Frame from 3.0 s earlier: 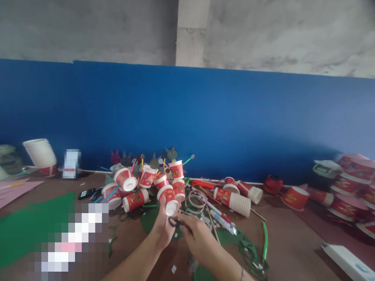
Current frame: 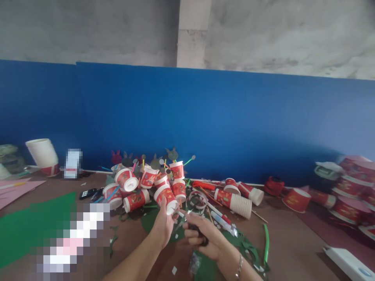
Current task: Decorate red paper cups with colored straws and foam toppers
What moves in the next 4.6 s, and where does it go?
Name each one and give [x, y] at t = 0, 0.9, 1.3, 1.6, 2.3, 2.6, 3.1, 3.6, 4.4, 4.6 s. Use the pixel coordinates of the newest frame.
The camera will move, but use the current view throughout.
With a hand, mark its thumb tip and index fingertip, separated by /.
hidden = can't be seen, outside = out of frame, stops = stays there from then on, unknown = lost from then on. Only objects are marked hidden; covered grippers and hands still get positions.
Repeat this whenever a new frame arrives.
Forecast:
red paper cup: [167, 199] [168, 200] [168, 200] [168, 201] [169, 200] [177, 205] [180, 209] [183, 215] [185, 219] [185, 219]
black-handled scissors: [193, 228] [175, 235] [194, 232] [182, 229] [195, 255] stops
wooden stick: [210, 216] [210, 216] [210, 216] [210, 216] [210, 216] [225, 253] [240, 221] [241, 201] [214, 215] [214, 214]
left hand: [164, 196]/[176, 200] [166, 196]/[178, 202] [166, 196]/[177, 201] [167, 196]/[178, 201] [180, 206]/[172, 194] [186, 215]/[176, 200] [189, 220]/[177, 200] [192, 224]/[181, 203] [191, 222]/[184, 206] [192, 222]/[184, 207]
right hand: [183, 216]/[177, 218] [186, 230]/[175, 217] [183, 218]/[184, 222] [186, 228]/[178, 222] [209, 235]/[204, 235] [220, 236]/[210, 226] [221, 205]/[213, 206] [213, 196]/[209, 207] [197, 210]/[197, 222] [197, 210]/[196, 222]

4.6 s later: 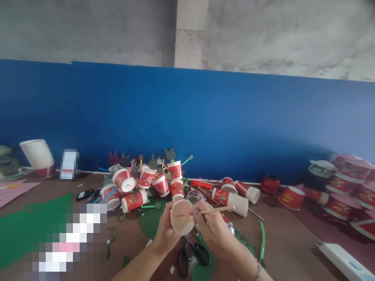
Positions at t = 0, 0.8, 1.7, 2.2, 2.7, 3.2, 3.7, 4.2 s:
red paper cup: [183, 218] [185, 221] [182, 220] [186, 219] [177, 192] [168, 180] [171, 185] [177, 188]
wooden stick: [206, 212] [205, 214] [201, 226] [197, 210] [173, 189] [187, 207] [192, 223] [199, 238]
left hand: [189, 221]/[182, 206] [190, 224]/[184, 209] [188, 221]/[183, 209] [191, 225]/[185, 206] [183, 199]/[182, 188] [178, 182]/[177, 184] [178, 186]/[180, 187] [182, 189]/[183, 193]
right hand: [194, 209]/[194, 221] [192, 212]/[191, 224] [186, 220]/[183, 229] [201, 206]/[196, 213] [190, 214]/[186, 208] [192, 221]/[193, 235] [191, 229]/[189, 240] [184, 214]/[189, 227]

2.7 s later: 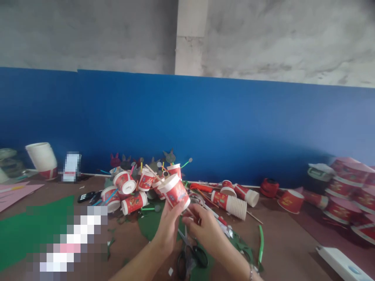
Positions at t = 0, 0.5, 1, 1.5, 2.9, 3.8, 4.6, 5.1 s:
red paper cup: [175, 194] [167, 182] [170, 187] [176, 191] [176, 192] [169, 189] [183, 198] [183, 199]
wooden stick: [171, 190] [182, 206] [188, 222] [193, 236] [202, 236] [190, 233] [197, 197] [197, 196]
left hand: [182, 201]/[181, 190] [176, 185]/[176, 186] [177, 189]/[179, 189] [181, 192]/[182, 195] [178, 191]/[188, 200] [172, 188]/[178, 191] [183, 195]/[196, 201] [184, 196]/[195, 202]
right hand: [188, 216]/[184, 210] [191, 223]/[191, 237] [189, 231]/[188, 241] [182, 216]/[187, 229] [187, 209]/[187, 218] [183, 217]/[180, 230] [190, 209]/[194, 209] [193, 207]/[195, 209]

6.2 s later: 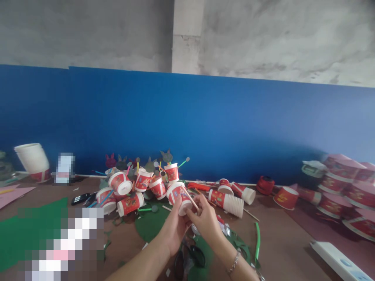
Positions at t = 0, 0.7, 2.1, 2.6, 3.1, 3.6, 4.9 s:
red paper cup: [179, 198] [179, 198] [179, 195] [182, 199] [183, 200] [203, 227] [198, 217]
wooden stick: [191, 200] [192, 201] [196, 196] [195, 201] [195, 204] [207, 246] [196, 219]
left hand: [181, 196]/[195, 201] [182, 194]/[194, 201] [184, 203]/[174, 189] [181, 206]/[176, 191] [182, 209]/[180, 195] [209, 254]/[207, 213] [201, 242]/[201, 207]
right hand: [188, 209]/[191, 206] [190, 208]/[190, 204] [201, 201]/[204, 213] [202, 203]/[204, 217] [205, 212]/[205, 226] [201, 194]/[202, 204] [209, 188]/[210, 199]

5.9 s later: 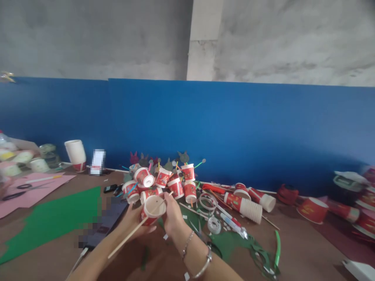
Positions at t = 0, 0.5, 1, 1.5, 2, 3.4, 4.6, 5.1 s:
red paper cup: [154, 210] [145, 210] [199, 203] [197, 206] [192, 203] [188, 210] [190, 213] [190, 213]
wooden stick: [135, 230] [126, 232] [188, 219] [192, 222] [212, 228] [221, 197] stops
yellow straw: hidden hidden hidden hidden hidden hidden [207, 191] [186, 184]
left hand: [151, 226]/[156, 207] [143, 227]/[147, 207] [203, 214]/[196, 198] [203, 215]/[197, 202] [202, 211]/[196, 204] [193, 218]/[178, 194] [199, 183]/[198, 181] [180, 177]/[182, 174]
right hand: [165, 193]/[162, 198] [154, 190]/[151, 196] [206, 190]/[202, 190] [208, 202]/[204, 190] [198, 228]/[187, 229] [216, 194]/[214, 198] [212, 197]/[211, 199] [204, 183]/[204, 183]

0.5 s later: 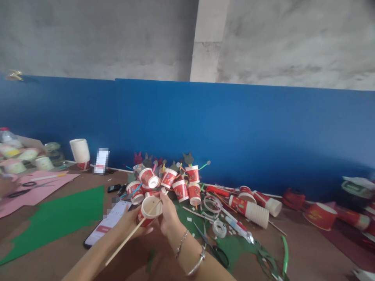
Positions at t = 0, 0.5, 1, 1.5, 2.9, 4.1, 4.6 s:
red paper cup: [150, 211] [205, 206] [202, 209] [198, 205] [193, 212] [195, 216] [195, 216]
wooden stick: [132, 233] [195, 222] [199, 225] [223, 233] [233, 202] stops
yellow straw: hidden hidden hidden hidden hidden [213, 194] [192, 186]
left hand: [149, 228]/[152, 208] [209, 217]/[202, 201] [209, 218]/[202, 204] [208, 214]/[202, 206] [199, 221]/[183, 196] [205, 186]/[204, 183] [186, 178]/[188, 176]
right hand: [160, 191]/[157, 197] [212, 192]/[208, 192] [215, 206]/[210, 192] [206, 232]/[195, 233] [221, 197]/[218, 201] [218, 200]/[217, 202] [208, 185]/[208, 186]

